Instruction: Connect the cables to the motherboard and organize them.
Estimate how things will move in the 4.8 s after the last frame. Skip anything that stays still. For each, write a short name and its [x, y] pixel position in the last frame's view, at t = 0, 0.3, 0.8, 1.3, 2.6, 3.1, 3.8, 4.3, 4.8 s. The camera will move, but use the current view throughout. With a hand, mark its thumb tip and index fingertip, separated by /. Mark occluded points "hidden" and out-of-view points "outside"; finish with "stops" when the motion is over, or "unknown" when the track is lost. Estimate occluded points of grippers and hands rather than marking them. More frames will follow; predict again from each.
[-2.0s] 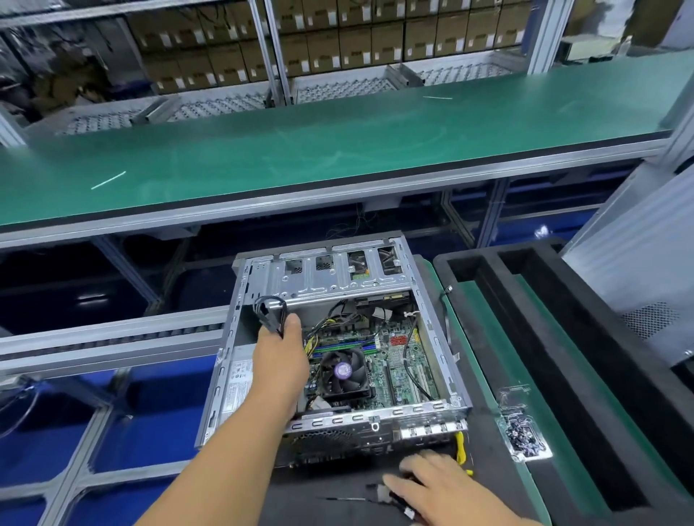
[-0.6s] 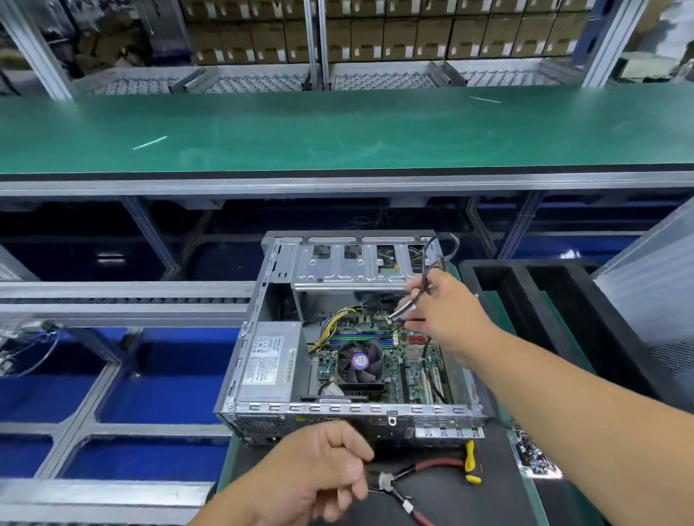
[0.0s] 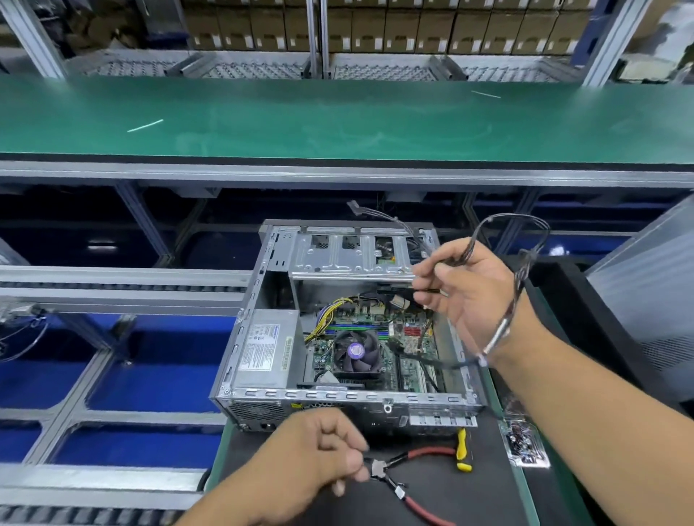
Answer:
black multi-wire power cable: [515, 255] [524, 263] [566, 193] [427, 312] [377, 300] hidden hidden hidden [417, 309]
left hand: [363, 465]/[361, 455] [439, 395]/[439, 390] [499, 345]/[546, 351] [374, 256]/[398, 279] [364, 255]/[387, 260] [430, 298]/[440, 308] [422, 293]/[431, 309] [424, 289]/[435, 303] [360, 321]/[378, 314]
right hand: [434, 272]/[432, 263] [453, 274]/[453, 266] [493, 253]/[488, 243] [433, 329]/[422, 344] [412, 363]/[392, 336] [399, 372]/[414, 371] [410, 350]/[411, 357] [417, 353]/[411, 360] [440, 301]/[427, 305]

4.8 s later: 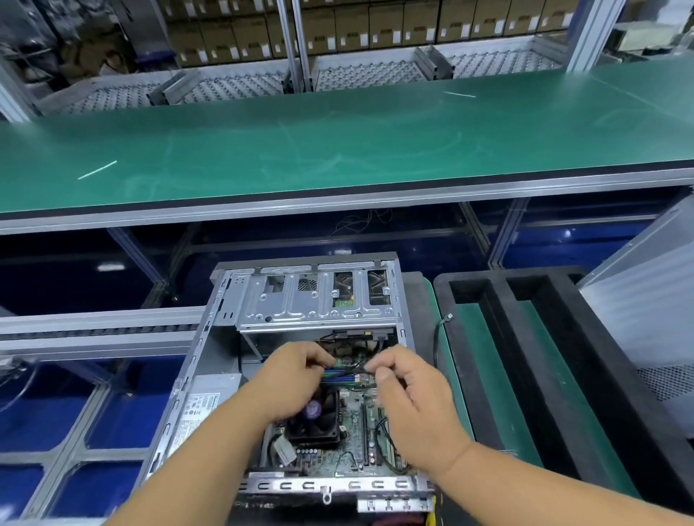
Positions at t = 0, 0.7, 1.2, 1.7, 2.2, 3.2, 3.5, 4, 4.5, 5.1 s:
black multi-wire power cable: [367, 367] [401, 386] [396, 363] [376, 398] [374, 408] [347, 395] stops
left hand: [312, 378]/[331, 368] [388, 431]/[388, 389] [331, 382]/[333, 383] [307, 342]/[321, 350] [333, 365]/[336, 358] [310, 351]/[311, 355] [310, 356]/[314, 359] [301, 356]/[303, 360] [300, 355]/[303, 364] [298, 351]/[301, 359]
right hand: [383, 366]/[367, 372] [412, 333]/[410, 320] [439, 313]/[441, 303] [421, 370]/[414, 351] [420, 371]/[410, 358] [374, 401]/[360, 397] [374, 398]/[361, 397] stops

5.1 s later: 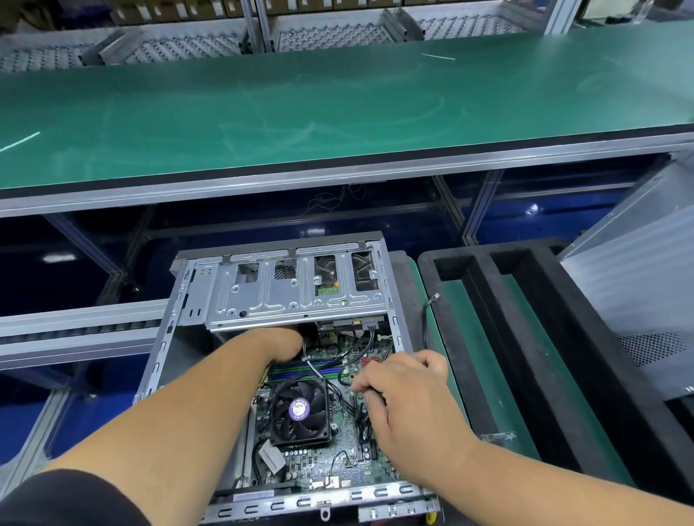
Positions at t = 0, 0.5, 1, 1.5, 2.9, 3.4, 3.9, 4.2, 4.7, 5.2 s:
black multi-wire power cable: [333, 387] [332, 388] [332, 388] [332, 386] [332, 404] [316, 385] [285, 389] [237, 360] [276, 365] [280, 361]
black SATA data cable: [425, 325] [425, 325] [425, 325] [425, 325] [425, 325] [425, 325] [425, 325] [425, 325] [432, 337] [434, 367]
left hand: [278, 344]/[283, 353] [283, 344]/[278, 354] [292, 341]/[289, 354] [288, 344]/[288, 355] [318, 378]/[319, 386] [316, 371]/[331, 354] [304, 397]/[291, 419] [282, 357]/[272, 387] [283, 363]/[260, 396] [293, 363]/[290, 387]
right hand: [371, 392]/[353, 391] [370, 392]/[355, 391] [371, 392]/[355, 391] [372, 393]/[355, 392] [360, 372]/[350, 370] [335, 348]/[338, 322] [348, 385]/[339, 373] [383, 362]/[375, 360] [430, 388]/[417, 378] [436, 385]/[423, 373]

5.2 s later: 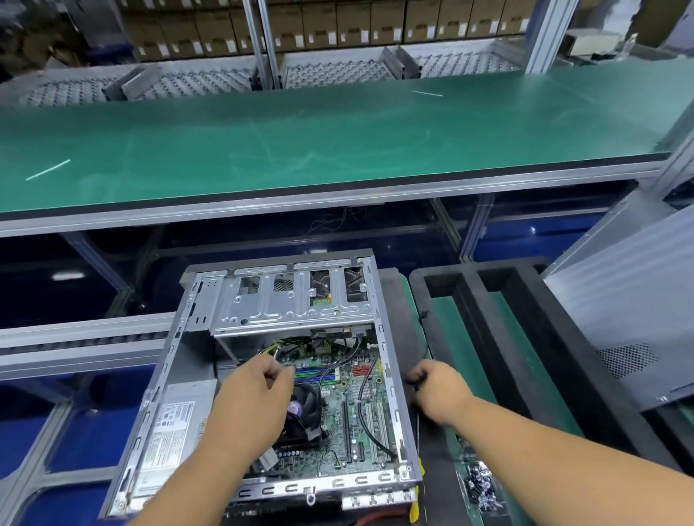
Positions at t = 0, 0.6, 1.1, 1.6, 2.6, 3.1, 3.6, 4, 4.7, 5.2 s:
black multi-wire power cable: [273, 356] hidden hidden hidden [253, 397] [253, 397] [253, 397] hidden hidden hidden
black SATA data cable: [419, 374] [336, 341] [316, 350] [303, 361] hidden hidden [345, 395] [330, 383] [344, 379] [344, 381]
left hand: [286, 365]/[284, 387] [301, 302]/[333, 322] [303, 308]/[303, 320] [274, 270]/[306, 273] [352, 371]/[351, 387] [357, 363]/[343, 375] [352, 365]/[334, 369] [338, 344]/[357, 353] [347, 338]/[353, 343] [346, 341]/[350, 345]
right hand: [422, 393]/[410, 382] [347, 379]/[337, 362] [338, 396]/[336, 387] [320, 406]/[313, 395] [341, 441]/[345, 451] [358, 441]/[362, 453] [371, 405]/[357, 395] [341, 402]/[356, 400] [345, 407]/[355, 392] [347, 407]/[353, 391]

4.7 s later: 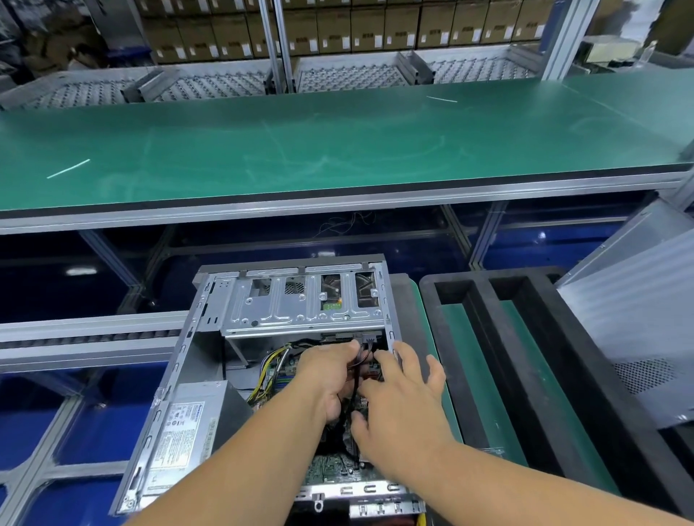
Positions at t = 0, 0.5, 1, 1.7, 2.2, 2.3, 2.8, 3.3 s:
black SATA data cable: [355, 385] [355, 387] [355, 388] [337, 421] [339, 401] [337, 396] [338, 388] [344, 387]
left hand: [357, 343]/[363, 349] [356, 346]/[360, 350] [359, 340]/[361, 347] [345, 394]/[346, 394] [346, 376]/[353, 364] [343, 362]/[351, 354] [343, 402]/[346, 393] [348, 379]/[345, 379]
right hand: [354, 413]/[364, 398] [356, 413]/[362, 397] [356, 416]/[367, 411] [349, 422]/[368, 430] [343, 425]/[360, 424] [339, 413]/[355, 417] [348, 409]/[369, 423] [353, 412]/[357, 421]

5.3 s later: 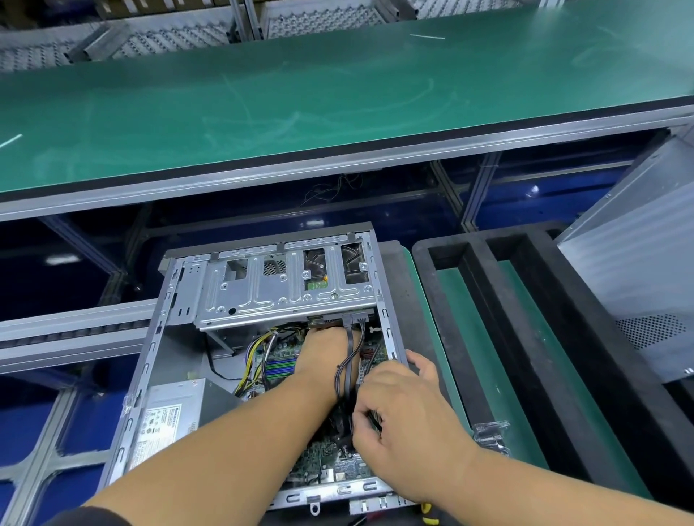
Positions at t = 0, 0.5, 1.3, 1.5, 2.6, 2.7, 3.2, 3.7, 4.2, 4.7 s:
black SATA data cable: [347, 380] [342, 385] [342, 396] stops
thin black zip tie: hidden hidden outside outside outside outside outside outside [307, 400] hidden
left hand: [341, 361]/[345, 363] [324, 370]/[342, 361] [232, 411]/[245, 405] [233, 411]/[246, 408] [263, 419]/[271, 413] [262, 418]/[270, 412] [267, 416]/[272, 413] [226, 403]/[244, 397] [272, 397]/[295, 393] [312, 385]/[301, 420]
right hand: [362, 414]/[369, 427] [363, 410]/[374, 426] outside outside outside outside outside outside [320, 386]/[323, 395] [349, 355]/[345, 335]

